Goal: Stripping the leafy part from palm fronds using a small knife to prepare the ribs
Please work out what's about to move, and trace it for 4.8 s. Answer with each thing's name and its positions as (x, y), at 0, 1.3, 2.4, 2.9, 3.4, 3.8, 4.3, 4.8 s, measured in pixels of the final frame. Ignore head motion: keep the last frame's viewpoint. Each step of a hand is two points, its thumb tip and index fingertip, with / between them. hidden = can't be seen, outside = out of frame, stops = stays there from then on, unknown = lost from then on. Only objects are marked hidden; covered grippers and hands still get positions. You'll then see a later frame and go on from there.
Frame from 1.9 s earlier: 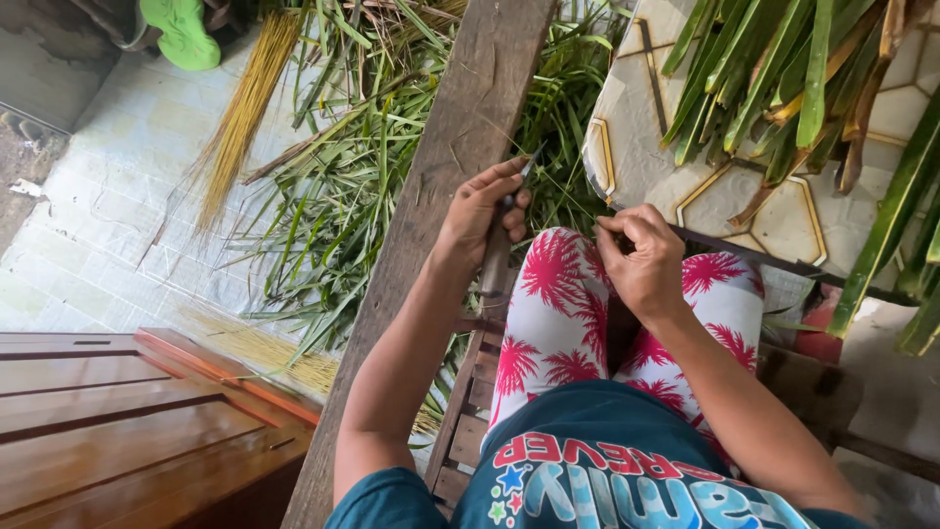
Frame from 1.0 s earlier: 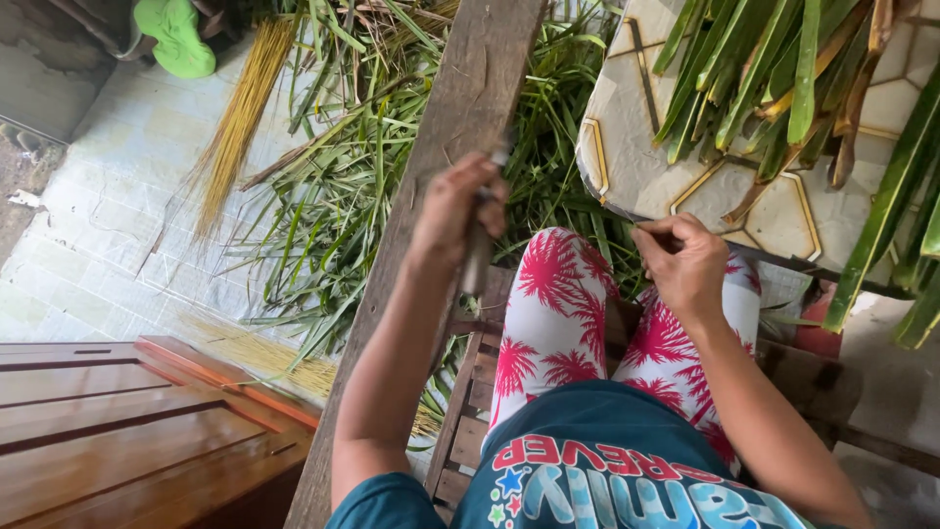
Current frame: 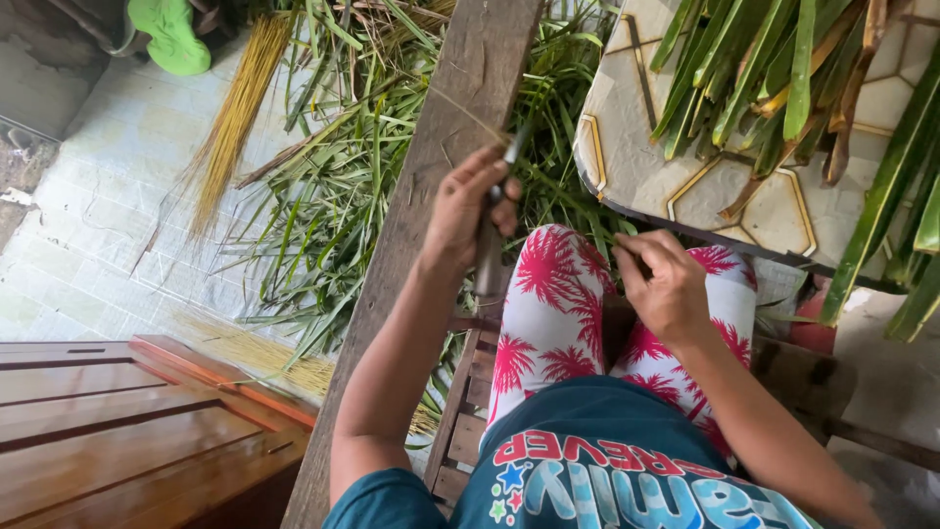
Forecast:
small knife with wooden handle: (498, 203) (510, 222) (546, 239) (542, 236) (517, 220) (497, 208) (522, 222) (534, 243)
thin palm leaf rib: (526, 162) (518, 152) (525, 146) (518, 144) (516, 146) (520, 166) (538, 131) (527, 136)
left hand: (501, 168)/(505, 147) (517, 181)/(523, 165) (563, 199)/(570, 182) (558, 199)/(565, 189) (530, 181)/(536, 170) (503, 167)/(508, 157) (527, 192)/(532, 172) (554, 206)/(562, 191)
right hand: (617, 250)/(617, 242) (588, 231)/(582, 233) (586, 200)/(586, 194) (579, 205)/(580, 200) (589, 223)/(589, 219) (610, 257)/(610, 253) (625, 244)/(625, 239) (597, 238)/(596, 234)

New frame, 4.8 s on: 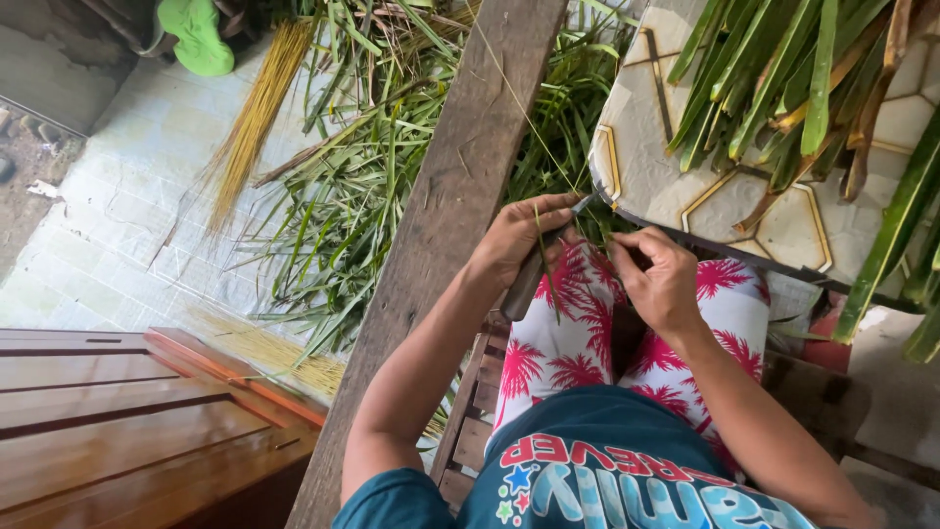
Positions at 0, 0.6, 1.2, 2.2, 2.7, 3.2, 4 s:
small knife with wooden handle: (546, 250) (496, 207) (555, 257) (559, 255) (557, 255) (545, 248) (518, 218)
thin palm leaf rib: (543, 144) (547, 196) (566, 136) (548, 128) (536, 123) (536, 133) (547, 138)
left hand: (567, 213)/(576, 199) (502, 172)/(507, 157) (575, 223)/(583, 201) (583, 221)/(591, 201) (582, 219)/(590, 206) (566, 211)/(573, 200) (524, 183)/(532, 163)
right hand: (610, 246)/(608, 242) (653, 307)/(649, 304) (639, 259)/(632, 256) (614, 229)/(611, 228) (600, 218)/(601, 218) (605, 239)/(601, 240) (631, 254)/(632, 246)

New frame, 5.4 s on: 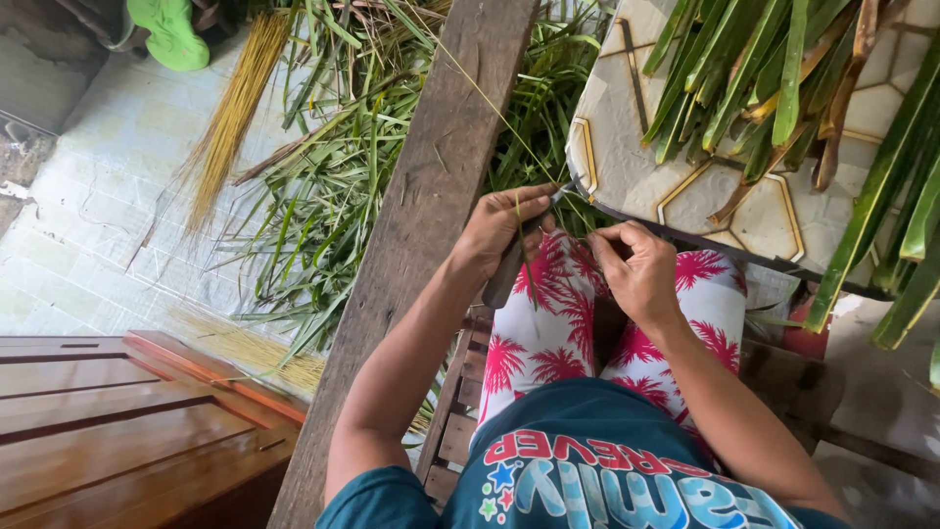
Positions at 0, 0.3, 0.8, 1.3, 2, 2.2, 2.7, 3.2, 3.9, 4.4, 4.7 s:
small knife with wooden handle: (523, 240) (510, 226) (481, 204) (531, 255) (498, 219) (481, 206) (523, 244) (491, 214) (529, 252) (524, 246) (495, 222)
thin palm leaf rib: (517, 137) (517, 151) (535, 161) (522, 132) (519, 157) (520, 176) (519, 167) (516, 174) (521, 142) (519, 135) (506, 149)
left hand: (547, 201)/(556, 189) (526, 188)/(532, 175) (482, 169)/(485, 147) (563, 218)/(573, 203) (512, 180)/(518, 167) (491, 168)/(496, 152) (534, 207)/(539, 195) (497, 178)/(502, 166) (551, 212)/(558, 197) (547, 210)/(555, 197) (506, 185)/(512, 172)
right hand: (592, 236)/(592, 238) (599, 260)/(599, 263) (628, 275)/(622, 278) (586, 227)/(583, 231) (611, 283)/(606, 287) (630, 302)/(623, 304) (620, 271)/(615, 277) (598, 265)/(590, 266) (572, 219)/(569, 219) (577, 227)/(575, 229) (578, 253)/(574, 255)

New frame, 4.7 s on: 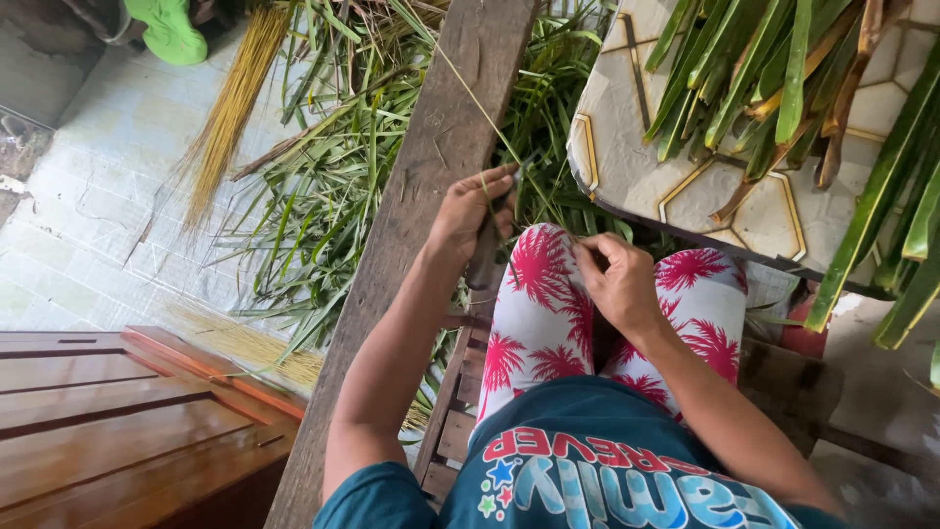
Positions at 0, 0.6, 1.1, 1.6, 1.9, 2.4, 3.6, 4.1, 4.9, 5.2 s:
small knife with wooden handle: (495, 217) (509, 228) (530, 246) (509, 229) (495, 216) (465, 193) (456, 185) (525, 243) (537, 254) (531, 249)
thin palm leaf rib: (507, 144) (525, 136) (520, 135) (508, 138) (510, 151) (556, 156) (517, 175) (527, 151) (528, 121) (522, 122)
left hand: (506, 181)/(512, 168) (521, 189)/(527, 171) (557, 210)/(567, 196) (533, 192)/(542, 181) (515, 177)/(522, 166) (472, 156)/(478, 138) (453, 149)/(456, 131) (541, 203)/(549, 190) (562, 217)/(570, 200) (557, 211)/(566, 197)
right hand: (578, 250)/(574, 252) (594, 245)/(595, 239) (580, 218)/(582, 215) (585, 237)/(585, 237) (597, 260)/(597, 260) (642, 271)/(637, 269) (617, 281)/(614, 282) (585, 235)/(581, 236) (584, 220)/(579, 222) (580, 217)/(577, 217)

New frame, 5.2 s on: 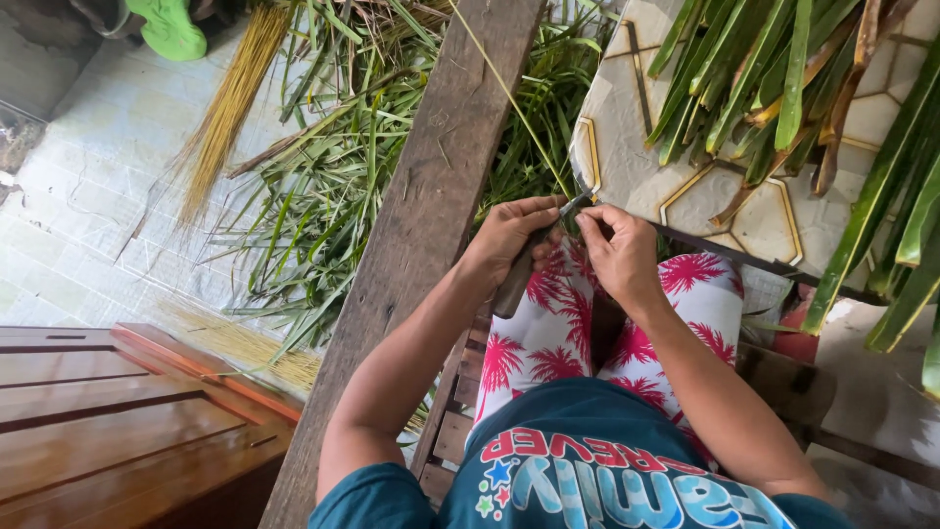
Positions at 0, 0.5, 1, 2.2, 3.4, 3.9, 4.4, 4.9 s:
small knife with wooden handle: (532, 250) (520, 237) (500, 218) (538, 250) (531, 259) (511, 236) (470, 193) (455, 193)
thin palm leaf rib: (526, 125) (521, 130) (517, 153) (517, 139) (526, 125) (512, 134) (509, 170) (657, 240)
left hand: (559, 213)/(567, 200) (545, 200)/(553, 187) (518, 179)/(525, 168) (567, 215)/(575, 204) (558, 219)/(568, 205) (532, 197)/(540, 184) (464, 154)/(467, 139) (440, 154)/(446, 150)
right hand: (581, 219)/(577, 219) (586, 231)/(582, 231) (600, 260)/(596, 264) (586, 224)/(592, 222) (596, 240)/(595, 239) (591, 255)/(589, 253) (603, 275)/(601, 272) (680, 272)/(678, 264)

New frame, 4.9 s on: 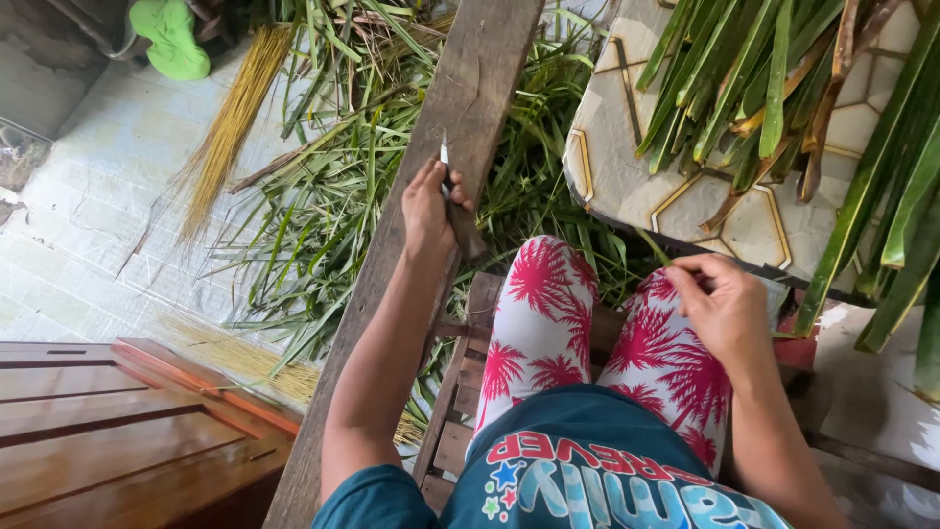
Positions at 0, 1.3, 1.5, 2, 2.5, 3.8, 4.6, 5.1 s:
small knife with wooden handle: (452, 201) (515, 240) (501, 238) (499, 234) (512, 252) (497, 204) hidden hidden
thin palm leaf rib: (649, 244) (680, 272) (614, 244) (558, 237) (552, 230) (582, 239) (600, 224) (593, 220)
left hand: (437, 164)/(443, 160) (529, 199)/(537, 195) (517, 195)/(524, 190) (515, 199)/(523, 185) (535, 222)/(541, 206) (513, 169)/(521, 156) (521, 192)/(483, 166) (483, 161)/(470, 165)
right hand: (672, 274)/(670, 267) (554, 264)/(559, 254) (581, 266)/(578, 252) (571, 245)/(561, 243) (561, 235)/(553, 238) (604, 272)/(593, 272) (616, 251)/(607, 247) (612, 254)/(603, 251)

